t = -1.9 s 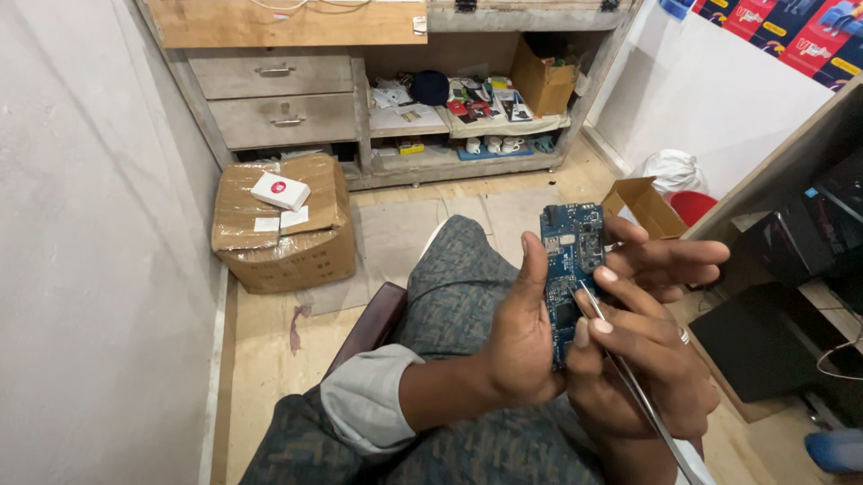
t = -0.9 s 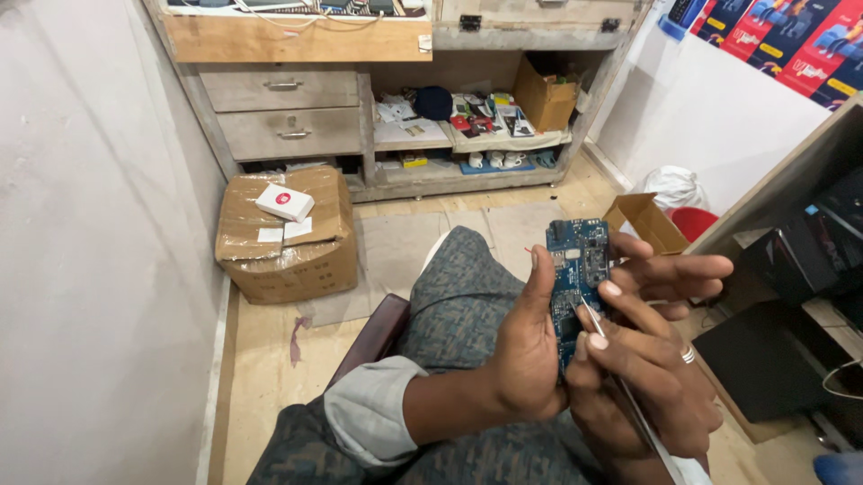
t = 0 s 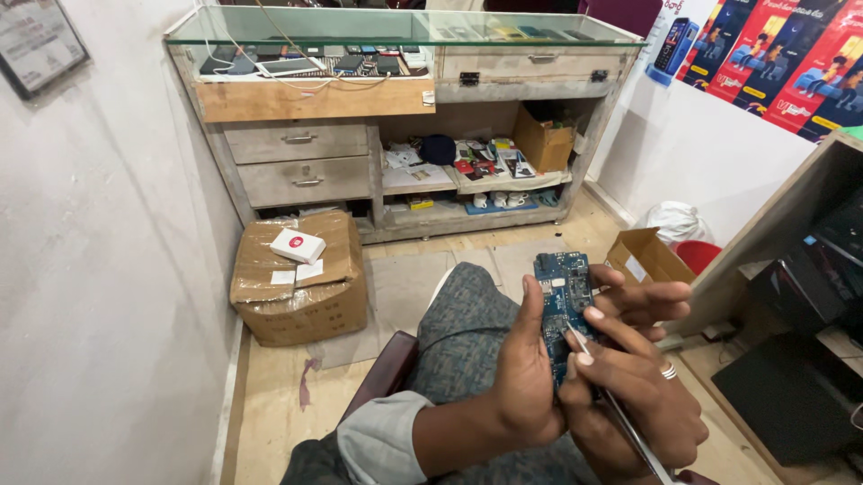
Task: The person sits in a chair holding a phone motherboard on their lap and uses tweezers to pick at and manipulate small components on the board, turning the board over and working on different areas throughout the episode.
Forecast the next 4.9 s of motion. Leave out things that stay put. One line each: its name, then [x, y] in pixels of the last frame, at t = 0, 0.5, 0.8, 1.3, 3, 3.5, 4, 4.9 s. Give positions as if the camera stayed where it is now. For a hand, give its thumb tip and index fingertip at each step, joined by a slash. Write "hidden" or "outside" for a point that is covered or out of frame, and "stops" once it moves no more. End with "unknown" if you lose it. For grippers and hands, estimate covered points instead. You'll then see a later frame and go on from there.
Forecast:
blue phone motherboard: [565, 318] [563, 318] [562, 317] [567, 319] [629, 324] [636, 318] [642, 321] [571, 334]
metal tweezers: [620, 414] [619, 413] [616, 411] [636, 400] [703, 413] [714, 409] [721, 413] [665, 440]
left hand: [520, 267]/[618, 280] [520, 268]/[616, 279] [520, 270]/[614, 278] [521, 273]/[614, 275] outside unknown
right hand: [562, 368]/[584, 355] [560, 374]/[584, 358] [563, 368]/[583, 356] [587, 353]/[604, 348] [658, 389]/[684, 390] [646, 367]/[680, 346] [659, 377]/[691, 377] [598, 372]/[618, 372]

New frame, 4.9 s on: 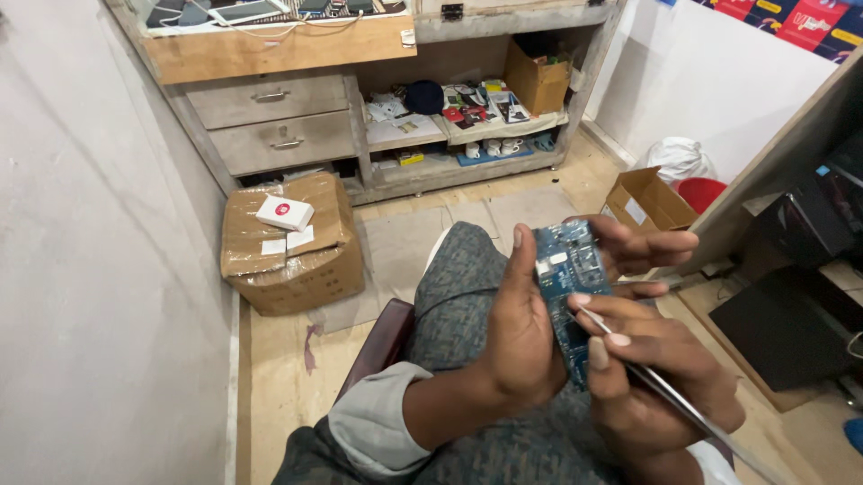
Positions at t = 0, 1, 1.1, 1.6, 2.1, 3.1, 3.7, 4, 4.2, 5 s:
metal tweezers: [677, 400] [661, 407] [662, 406] [659, 393] [666, 386] [654, 392] stops
left hand: [510, 217]/[619, 251] [531, 224]/[619, 277] [527, 226]/[617, 271] [516, 212]/[599, 258] [520, 213]/[600, 255] [517, 214]/[594, 264] [517, 217]/[593, 265] [516, 213]/[596, 261] stops
right hand: [606, 333]/[626, 332] [592, 351]/[625, 350] [595, 350]/[629, 349] [597, 324]/[621, 332] [600, 325]/[618, 322] [588, 321]/[609, 323] [587, 327]/[611, 333] [586, 332]/[613, 329] [587, 329]/[610, 330] [589, 326]/[611, 331]

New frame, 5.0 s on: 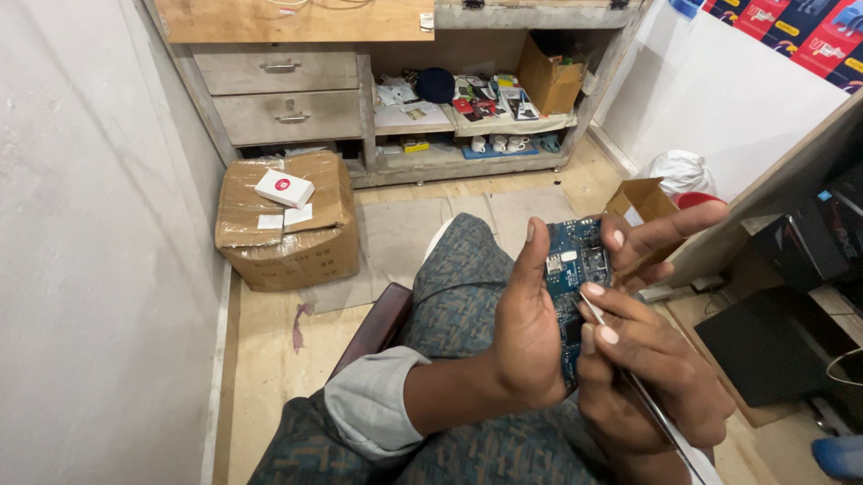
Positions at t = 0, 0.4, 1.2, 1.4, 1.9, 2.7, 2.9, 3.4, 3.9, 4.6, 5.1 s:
left hand: [529, 210]/[609, 261] [528, 212]/[610, 264] [530, 208]/[610, 257] [529, 209]/[604, 261] [527, 208]/[609, 253] [526, 206]/[606, 249] [529, 207]/[605, 252] [527, 209]/[604, 258] [526, 208]/[602, 258] [515, 214]/[597, 247] [518, 217]/[596, 246]

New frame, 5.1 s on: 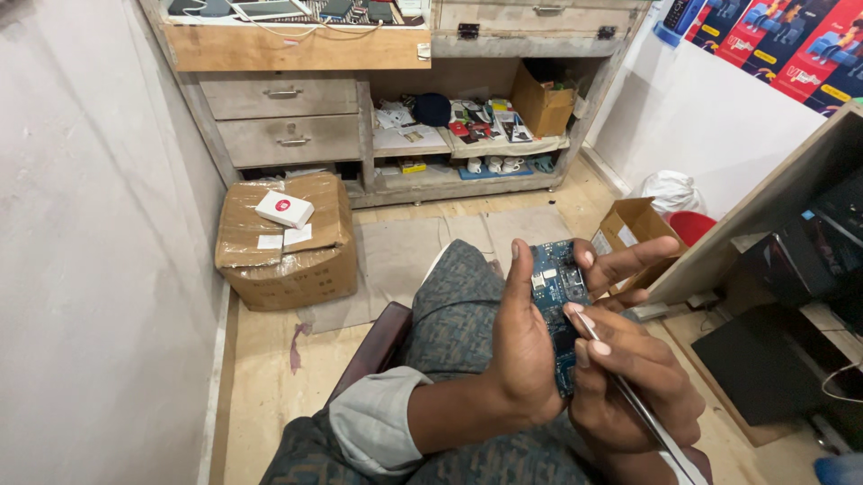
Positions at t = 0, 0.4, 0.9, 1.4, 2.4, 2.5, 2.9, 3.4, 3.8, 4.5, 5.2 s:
right hand: [581, 352]/[606, 344] [586, 340]/[611, 337] [584, 338]/[610, 333] [587, 347]/[636, 344] [577, 337]/[594, 333] [573, 337]/[590, 334] [568, 340]/[588, 335] [574, 338]/[591, 333] [568, 336]/[586, 335] [567, 339]/[580, 339] [562, 338]/[576, 337]

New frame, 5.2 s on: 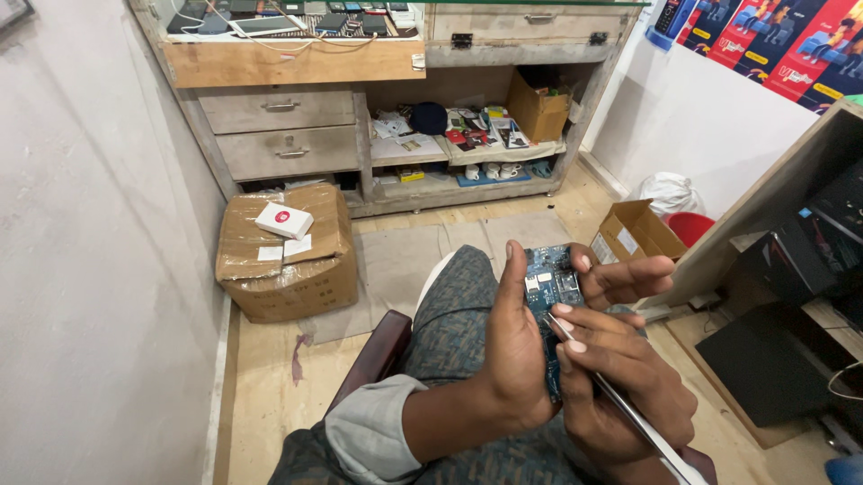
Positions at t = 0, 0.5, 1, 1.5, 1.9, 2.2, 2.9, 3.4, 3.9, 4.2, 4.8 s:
blue phone motherboard: [556, 317] [556, 317] [556, 314] [556, 315] [555, 315] [557, 315] [558, 314] [510, 279] [490, 262] [501, 273] [541, 293]
metal tweezers: [623, 404] [624, 404] [623, 403] [625, 403] [623, 402] [625, 403] [627, 398] [739, 339] [744, 333] [747, 329] [789, 330]
right hand: [561, 342]/[576, 341] [559, 345]/[576, 342] [562, 342]/[577, 338] [561, 343]/[577, 338] [559, 344]/[576, 338] [562, 344]/[576, 338] [570, 330]/[585, 326] [691, 267]/[731, 260] [829, 260]/[860, 260] [668, 275]/[697, 283] [719, 269]/[747, 287]

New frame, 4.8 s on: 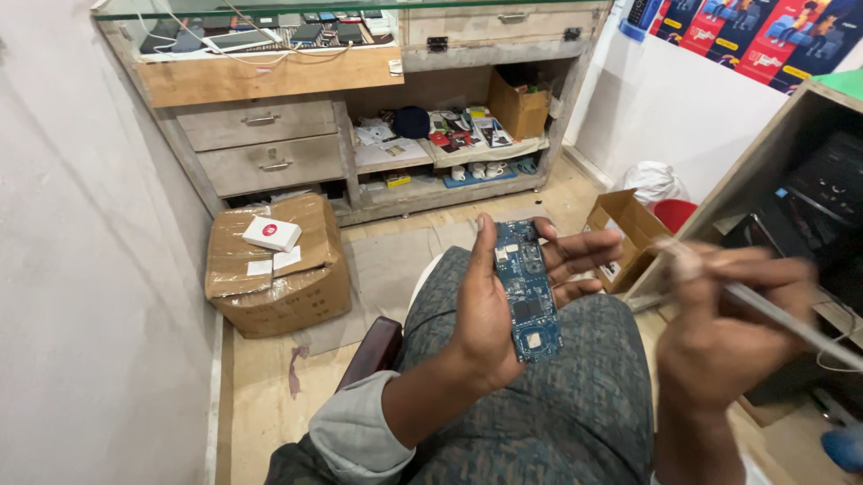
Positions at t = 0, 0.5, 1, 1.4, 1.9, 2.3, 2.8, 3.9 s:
blue phone motherboard: [526, 290] [540, 296] [534, 292] [527, 288] [543, 285] [549, 284] [534, 280] [533, 268]
metal tweezers: [769, 310] [755, 325] [739, 341] [799, 286] [761, 311] [732, 331] [723, 325] [707, 309]
left hand: [477, 214]/[548, 240] [492, 216]/[563, 243] [487, 215]/[558, 257] [536, 230]/[552, 235] [594, 285]/[568, 249] [607, 288]/[579, 258] [594, 282]/[558, 261] [581, 259]/[560, 239]
right hand: [698, 255]/[726, 270] [772, 259]/[787, 272] [659, 284]/[681, 294] [734, 248]/[755, 257] [733, 256]/[760, 263] [649, 300]/[675, 316] [651, 297]/[693, 276] [645, 278]/[654, 276]

